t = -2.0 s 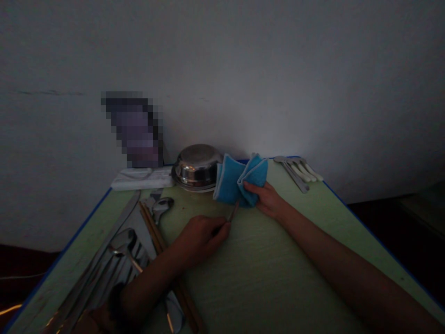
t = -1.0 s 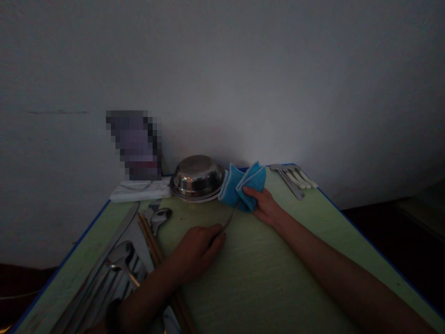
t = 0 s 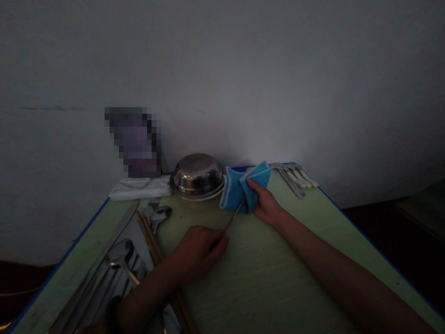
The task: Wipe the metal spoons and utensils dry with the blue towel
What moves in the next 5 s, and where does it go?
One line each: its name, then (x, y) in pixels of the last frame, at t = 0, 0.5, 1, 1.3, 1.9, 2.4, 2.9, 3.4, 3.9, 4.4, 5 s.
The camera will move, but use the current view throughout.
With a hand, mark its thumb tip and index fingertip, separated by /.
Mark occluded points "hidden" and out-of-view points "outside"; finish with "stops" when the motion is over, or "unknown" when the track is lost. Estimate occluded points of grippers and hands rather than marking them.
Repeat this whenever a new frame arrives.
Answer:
right hand: (246, 181)/(242, 180) (246, 182)/(242, 180) (249, 179)/(242, 178) (248, 180)/(242, 178) (248, 180)/(241, 179) (249, 179)/(241, 178) (254, 175)/(242, 177) stops

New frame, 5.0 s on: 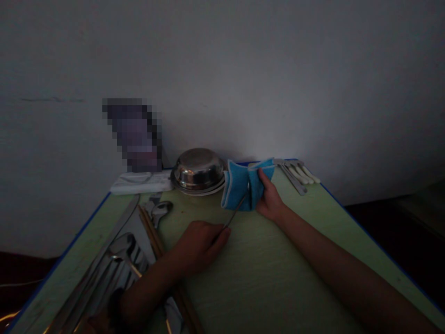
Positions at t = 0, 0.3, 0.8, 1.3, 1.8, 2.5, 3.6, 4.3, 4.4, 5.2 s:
left hand: (230, 232)/(218, 249) (230, 232)/(219, 249) (229, 230)/(221, 246) (226, 222)/(217, 246) (227, 223)/(221, 242) (228, 226)/(222, 240) stops
right hand: (257, 170)/(245, 171) (257, 170)/(244, 170) (257, 170)/(244, 169) (262, 168)/(247, 170) (264, 168)/(255, 176) (264, 169)/(255, 173) (258, 172)/(251, 175) (255, 175)/(251, 176) (251, 179)/(250, 177) (248, 176)/(246, 174)

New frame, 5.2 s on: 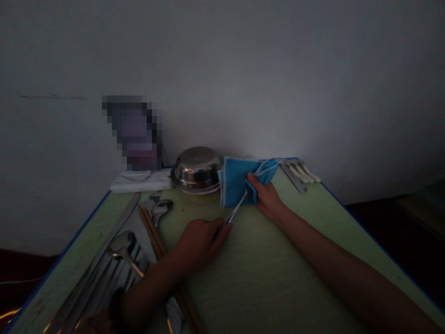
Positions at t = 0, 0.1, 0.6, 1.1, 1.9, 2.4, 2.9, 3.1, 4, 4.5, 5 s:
right hand: (249, 174)/(247, 172) (249, 174)/(247, 172) (249, 183)/(248, 178) (246, 180)/(247, 174) (251, 175)/(246, 174) (247, 178)/(244, 175) (249, 176)/(245, 174) (244, 182)/(243, 177) (256, 171)/(249, 169) (246, 180)/(246, 176) (253, 170)/(250, 170)

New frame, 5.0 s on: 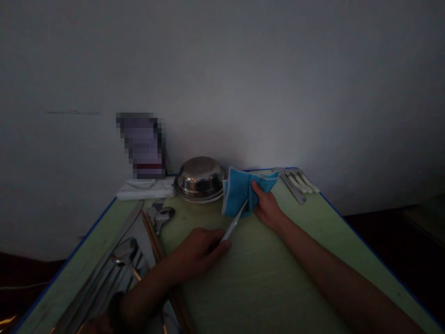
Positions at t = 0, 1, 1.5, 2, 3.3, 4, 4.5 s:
metal spoon: (241, 212) (239, 200) (238, 205) (232, 209) (249, 216) (243, 213) (243, 214)
left hand: (231, 245)/(224, 256) (230, 228)/(228, 240) (227, 230)/(223, 247) (227, 227)/(226, 225) (235, 249)/(250, 242) (234, 244)/(242, 244) (230, 254)/(241, 258)
right hand: (252, 182)/(248, 181) (248, 179)/(245, 178) (252, 179)/(249, 178) (245, 188)/(244, 183) (249, 186)/(246, 183) (249, 187)/(244, 186) (254, 180)/(246, 182)

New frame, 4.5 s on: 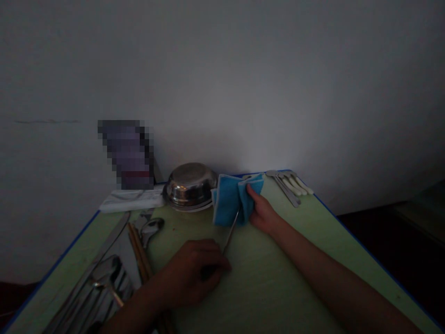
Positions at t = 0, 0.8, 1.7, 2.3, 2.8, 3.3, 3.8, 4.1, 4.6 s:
left hand: (219, 270)/(232, 274) (216, 269)/(224, 275) (216, 267)/(221, 275) (215, 265)/(216, 277) (221, 258)/(230, 259) (221, 257)/(231, 253) (217, 250)/(224, 256) (217, 250)/(228, 251) (218, 253)/(225, 259)

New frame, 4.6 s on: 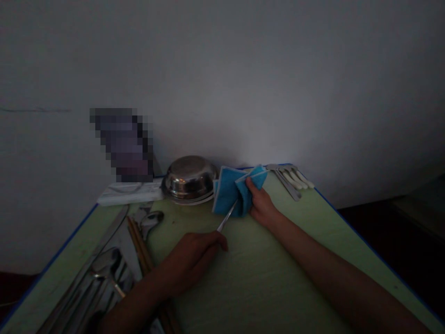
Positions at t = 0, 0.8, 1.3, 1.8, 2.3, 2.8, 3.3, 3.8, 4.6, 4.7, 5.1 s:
right hand: (246, 178)/(241, 179) (254, 177)/(241, 177) (241, 185)/(239, 181) (241, 186)/(239, 181) (250, 177)/(235, 178) (242, 182)/(236, 182) (238, 187)/(237, 183) (244, 183)/(237, 181) (245, 181)/(241, 180) (242, 182)/(240, 181) (240, 185)/(239, 182)

